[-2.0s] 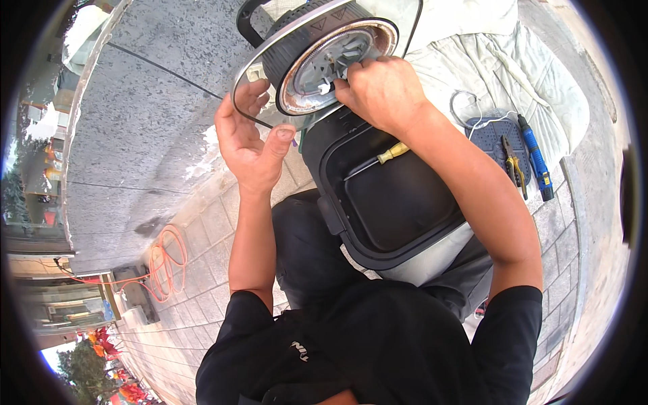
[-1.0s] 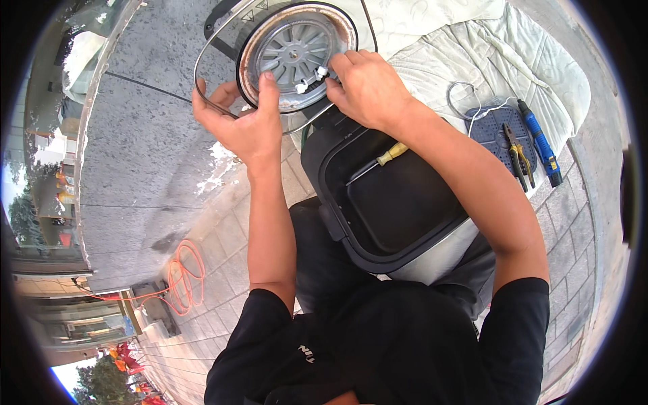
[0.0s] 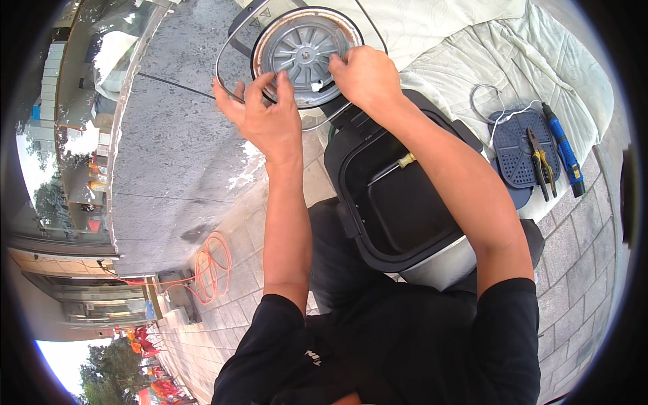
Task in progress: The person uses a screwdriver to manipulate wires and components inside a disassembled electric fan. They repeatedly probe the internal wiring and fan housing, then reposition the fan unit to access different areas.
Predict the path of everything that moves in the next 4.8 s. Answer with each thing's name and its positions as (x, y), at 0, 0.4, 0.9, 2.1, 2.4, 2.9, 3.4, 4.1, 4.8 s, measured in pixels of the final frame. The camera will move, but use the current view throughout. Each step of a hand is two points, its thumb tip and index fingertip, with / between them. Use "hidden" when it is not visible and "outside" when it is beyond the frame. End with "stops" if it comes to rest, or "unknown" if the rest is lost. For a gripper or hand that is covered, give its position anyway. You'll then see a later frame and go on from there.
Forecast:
left hand: (287, 76)/(271, 76) (282, 66)/(262, 67) (281, 49)/(275, 43) (281, 50)/(273, 50) (280, 53)/(271, 51) (280, 53)/(271, 52) (299, 42)/(296, 31) (306, 29)/(313, 26) (302, 32)/(312, 15)
right hand: (332, 59)/(348, 74) (335, 60)/(345, 71) (337, 57)/(346, 66) (336, 48)/(347, 59) (333, 38)/(346, 60) (334, 37)/(341, 52) (333, 42)/(339, 37) (331, 38)/(339, 38) (333, 44)/(338, 40)

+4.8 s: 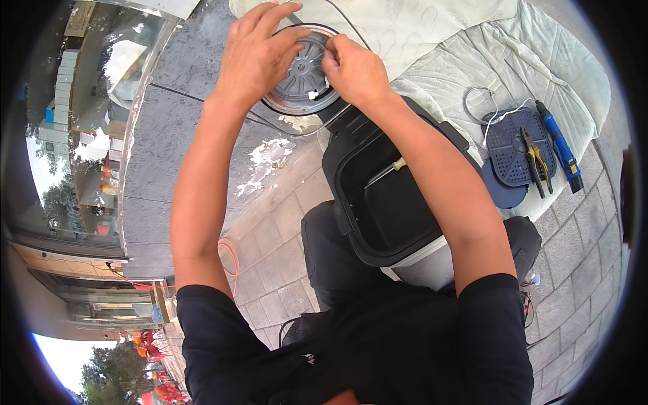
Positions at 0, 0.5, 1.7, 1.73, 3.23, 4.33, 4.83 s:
glass air fryer lid with fan housing: (302, 67) (300, 69) (303, 70) (301, 69) (331, 102) (338, 95) (335, 88)
yellow-handled screwdriver: (393, 167) (393, 167) (393, 167) (393, 167) (393, 167) (450, 159) (493, 188)
left hand: (297, 47)/(305, 32) (264, 95)/(212, 90) (301, 104)/(271, 96) (304, 103)/(274, 95) (334, 127)/(294, 108) (330, 124)/(292, 104) (328, 122)/(289, 103)
right hand: (328, 57)/(333, 52) (328, 89)/(329, 84) (408, 118)/(413, 117) (407, 116)/(412, 116) (374, 42)/(376, 68) (476, 173)/(479, 154) (495, 196)/(504, 197)

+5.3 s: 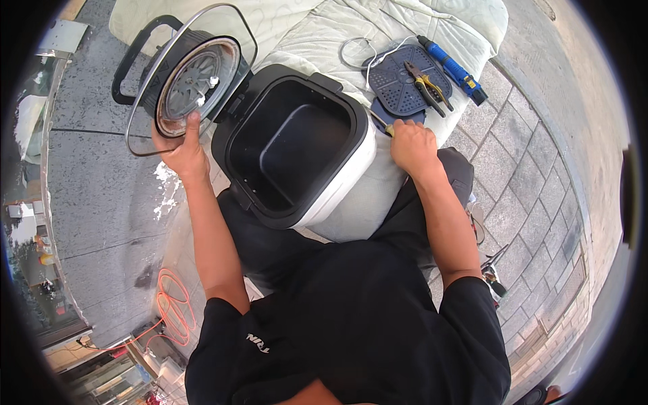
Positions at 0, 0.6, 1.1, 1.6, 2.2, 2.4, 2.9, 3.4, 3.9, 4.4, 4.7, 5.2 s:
glass air fryer lid with fan housing: (192, 81) (198, 80) (197, 74) (194, 73) (196, 74) (199, 71) (184, 72) (180, 69) (178, 68) (188, 61) (184, 59) (181, 62)
left hand: (197, 113)/(162, 107) (200, 114)/(165, 107) (200, 109)/(165, 101) (198, 107)/(167, 100) (199, 107)/(167, 100) (200, 106)/(167, 99) (190, 105)/(160, 96) (186, 106)/(153, 101) (185, 103)/(154, 100) (192, 98)/(162, 100) stops
right hand: (401, 136)/(400, 134) (392, 107)/(395, 101) (288, 107)/(294, 107) (209, 48)/(222, 63) (195, 57)/(191, 68) (198, 60)/(197, 70) (233, 85)/(214, 58) (220, 86)/(193, 57) (209, 83)/(204, 57) (217, 78)/(205, 45) (221, 83)/(210, 50) (224, 79)/(213, 46)

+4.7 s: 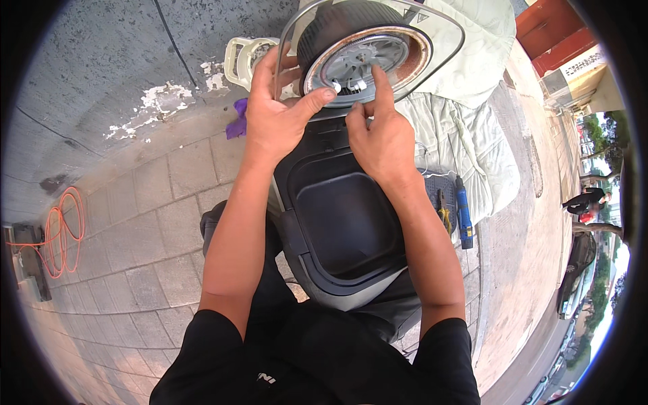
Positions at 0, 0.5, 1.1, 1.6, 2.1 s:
right hand: (359, 109)/(378, 72) (364, 108)/(384, 72) (364, 108)/(383, 64) (368, 108)/(392, 68) (362, 108)/(385, 70)

